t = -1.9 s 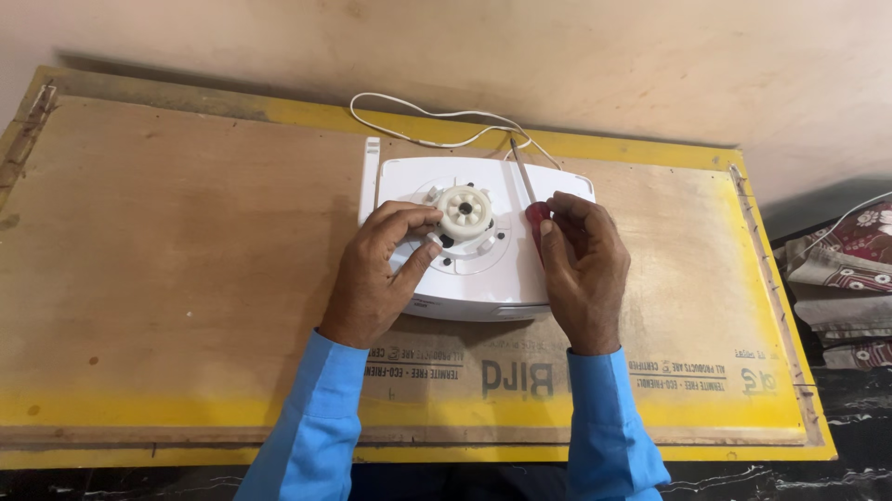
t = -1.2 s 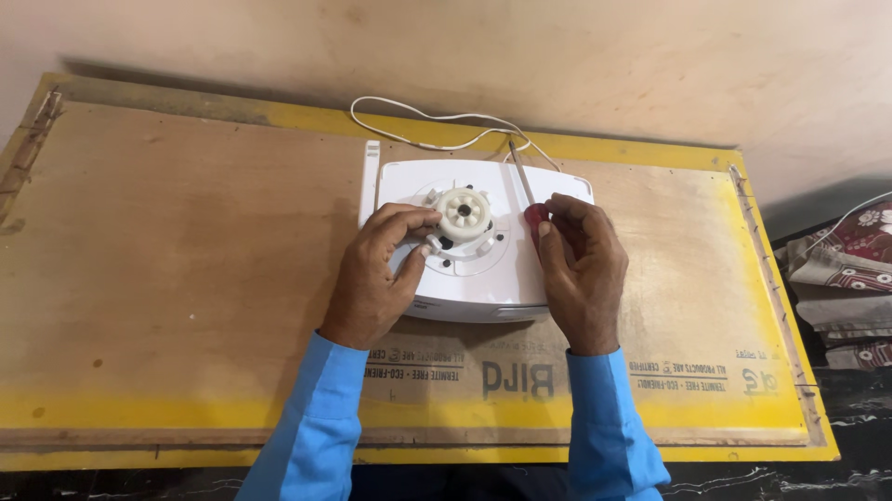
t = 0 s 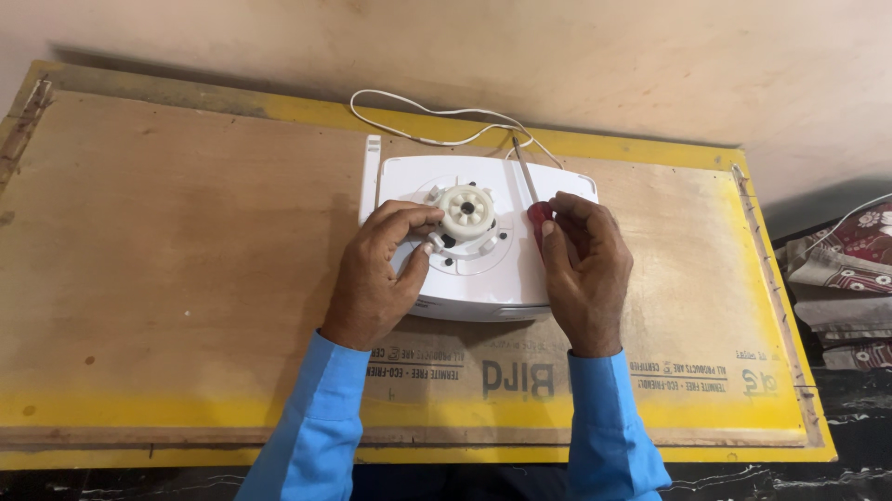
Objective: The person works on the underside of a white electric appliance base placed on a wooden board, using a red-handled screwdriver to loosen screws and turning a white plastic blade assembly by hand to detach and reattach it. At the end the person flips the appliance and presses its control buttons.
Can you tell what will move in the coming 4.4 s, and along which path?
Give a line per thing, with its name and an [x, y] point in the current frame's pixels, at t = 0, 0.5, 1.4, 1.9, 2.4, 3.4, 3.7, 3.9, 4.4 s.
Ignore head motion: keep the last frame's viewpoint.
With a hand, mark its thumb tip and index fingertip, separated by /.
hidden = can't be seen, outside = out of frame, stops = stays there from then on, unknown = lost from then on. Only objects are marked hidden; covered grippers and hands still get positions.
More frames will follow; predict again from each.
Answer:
red-handled screwdriver: [538, 210] [507, 187] [543, 235] [534, 275] [568, 326] [618, 329] [539, 292] [517, 276] [512, 211]
left hand: [424, 247]/[438, 212] [395, 229]/[411, 194] [429, 271]/[444, 236] [414, 308]/[427, 270] [445, 346]/[454, 313] [459, 318]/[477, 277] [420, 292]/[440, 258] [400, 284]/[425, 252] [427, 226]/[429, 214]
right hand: [549, 223]/[556, 200] [524, 206]/[531, 180] [556, 247]/[561, 221] [545, 279]/[551, 252] [569, 321]/[579, 293] [592, 328]/[600, 301] [543, 306]/[555, 275] [511, 299]/[526, 266] [502, 256]/[523, 219]

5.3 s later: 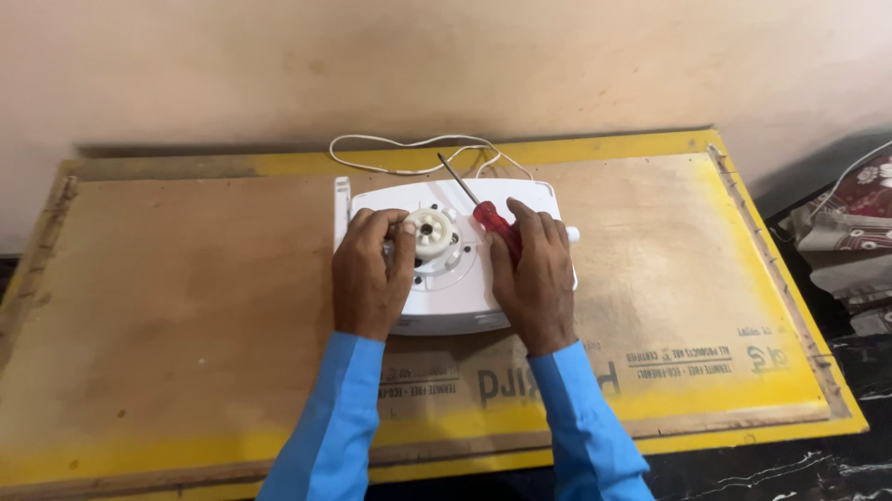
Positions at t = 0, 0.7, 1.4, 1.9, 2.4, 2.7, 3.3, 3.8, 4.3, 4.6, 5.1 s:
red-handled screwdriver: [484, 210] [616, 354] [558, 352] [569, 349] stops
left hand: [410, 221]/[405, 217] [372, 226]/[381, 227] [370, 219]/[380, 224] [379, 215]/[391, 221] [382, 215]/[397, 222] [382, 215]/[396, 221] [383, 211]/[395, 216] [387, 211]/[398, 216] stops
right hand: [496, 235]/[511, 200] [609, 376]/[625, 347] [554, 370]/[568, 354] [597, 363]/[606, 343] [457, 259]/[465, 209] [426, 264]/[439, 203] [419, 254]/[441, 201] [423, 251]/[442, 200] stops

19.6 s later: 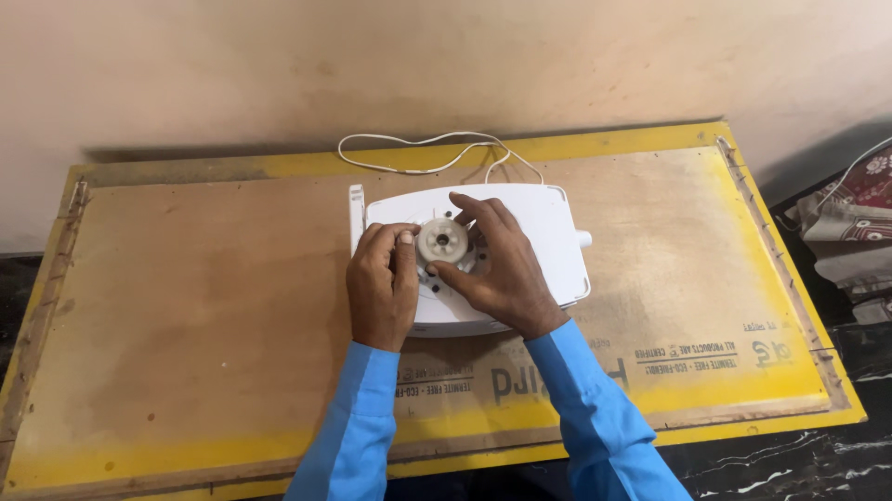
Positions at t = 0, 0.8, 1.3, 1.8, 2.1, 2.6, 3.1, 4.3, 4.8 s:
left hand: [406, 231]/[416, 234] [409, 228]/[417, 231] [410, 229]/[420, 231] [413, 231]/[422, 232] [412, 231]/[421, 232] [414, 233]/[424, 234] [415, 234]/[423, 235] [383, 247]/[418, 235] [380, 246]/[418, 236]
right hand: [440, 268]/[453, 197] [445, 269]/[456, 193] [445, 270]/[456, 198] [448, 271]/[459, 201] [446, 270]/[461, 203] [447, 274]/[465, 221] [448, 272]/[478, 248] [589, 341]/[587, 323] [568, 368]/[587, 339]

